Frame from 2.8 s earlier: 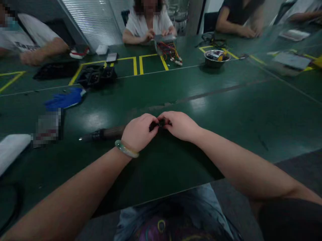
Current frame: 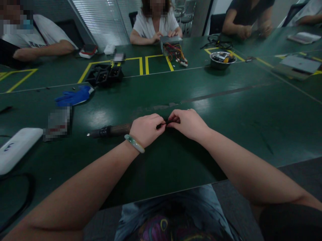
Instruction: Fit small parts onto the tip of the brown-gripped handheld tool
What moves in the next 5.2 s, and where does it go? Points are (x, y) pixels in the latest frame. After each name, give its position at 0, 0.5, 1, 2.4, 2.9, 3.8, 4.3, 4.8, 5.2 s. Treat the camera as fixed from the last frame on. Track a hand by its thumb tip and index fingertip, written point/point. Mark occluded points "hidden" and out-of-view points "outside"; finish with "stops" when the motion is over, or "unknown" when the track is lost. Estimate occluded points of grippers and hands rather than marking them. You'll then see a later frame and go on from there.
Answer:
brown-gripped electric screwdriver: (127, 129) (126, 129) (126, 129) (126, 128) (218, 103) (234, 97) (243, 93) (166, 116) (129, 137)
black cable with plug: (169, 123) (168, 122) (167, 122) (167, 122) (258, 110) hidden hidden (223, 122) (207, 127)
left hand: (164, 125)/(164, 124) (164, 125)/(164, 123) (163, 125)/(162, 122) (170, 151)/(171, 154) (167, 152)/(168, 156) (167, 151)/(168, 155) (163, 145)/(166, 149) (75, 105)/(60, 101) (75, 104)/(50, 95)
right hand: (170, 125)/(170, 121) (170, 123)/(170, 123) (168, 124)/(170, 124) (169, 124)/(171, 125) (254, 114)/(257, 114) unknown

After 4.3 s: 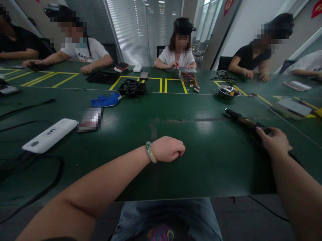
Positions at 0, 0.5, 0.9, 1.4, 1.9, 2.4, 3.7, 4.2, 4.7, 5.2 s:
brown-gripped electric screwdriver: (246, 122) (181, 130) (155, 141) (155, 141) (149, 138) (142, 134) (147, 139) (151, 139) (149, 140) (146, 140)
black cable with plug: hidden (229, 143) (215, 145) (199, 147) (201, 120) (192, 126) (188, 151) (189, 148) (185, 142) (179, 138)
left hand: (178, 153)/(180, 157) (114, 109)/(105, 104) (115, 108)/(101, 99) (183, 147)/(184, 131) (175, 144)/(175, 127) (168, 138)/(170, 125) (173, 139)/(171, 132) (178, 141)/(177, 133) (177, 139)/(177, 134) (174, 141)/(177, 134)
right hand: (257, 129)/(266, 129) (196, 132)/(197, 126) (184, 132)/(183, 121) (201, 152)/(204, 148) (202, 121)/(201, 123) (192, 127)/(192, 126) (188, 156)/(190, 153) (190, 151)/(189, 150) (187, 143)/(187, 143) (179, 141)/(180, 136)

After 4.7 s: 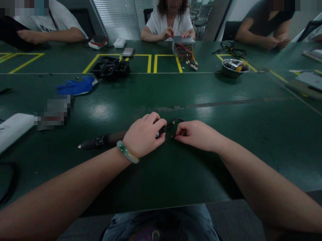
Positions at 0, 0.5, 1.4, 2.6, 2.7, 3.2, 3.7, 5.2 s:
black cable with plug: (175, 137) (168, 132) (169, 132) (173, 132) (180, 133) (182, 138) (173, 134) (172, 131)
right hand: (178, 137)/(178, 137) (167, 136)/(169, 128) (171, 134)/(169, 129) (175, 137)/(173, 131) (181, 138)/(176, 131) (186, 138)/(181, 137) (174, 136)/(174, 137) (171, 133)/(172, 134)

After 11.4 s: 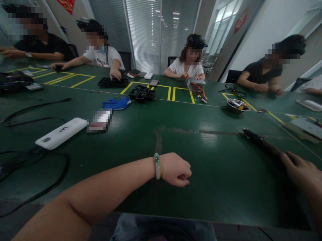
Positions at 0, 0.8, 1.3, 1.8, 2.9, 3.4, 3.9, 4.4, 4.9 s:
brown-gripped electric screwdriver: hidden (191, 131) (161, 140) (161, 140) (162, 143) (163, 143) (161, 142) stops
black cable with plug: hidden (231, 146) (231, 146) (200, 152) (195, 142) (193, 146) (191, 147) stops
left hand: (188, 184)/(180, 179) (191, 181)/(186, 176) (190, 149)/(191, 133) (183, 147)/(188, 138) (184, 149)/(184, 146) stops

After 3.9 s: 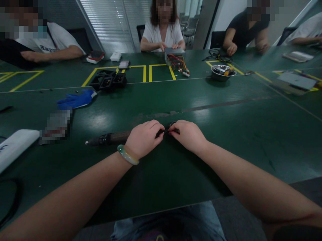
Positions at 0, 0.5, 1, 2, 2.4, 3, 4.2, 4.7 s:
brown-gripped electric screwdriver: (125, 137) (124, 137) (124, 136) (195, 113) (258, 111) (256, 109) hidden (128, 129)
black cable with plug: (169, 131) (168, 130) (168, 129) (228, 114) hidden hidden (176, 135) (176, 136)
left hand: (163, 134)/(164, 130) (163, 134)/(164, 131) (163, 134)/(164, 132) (170, 181)/(186, 159) unknown
right hand: (171, 132)/(170, 132) (171, 131)/(169, 131) (170, 129)/(166, 124) (229, 116)/(228, 114) unknown

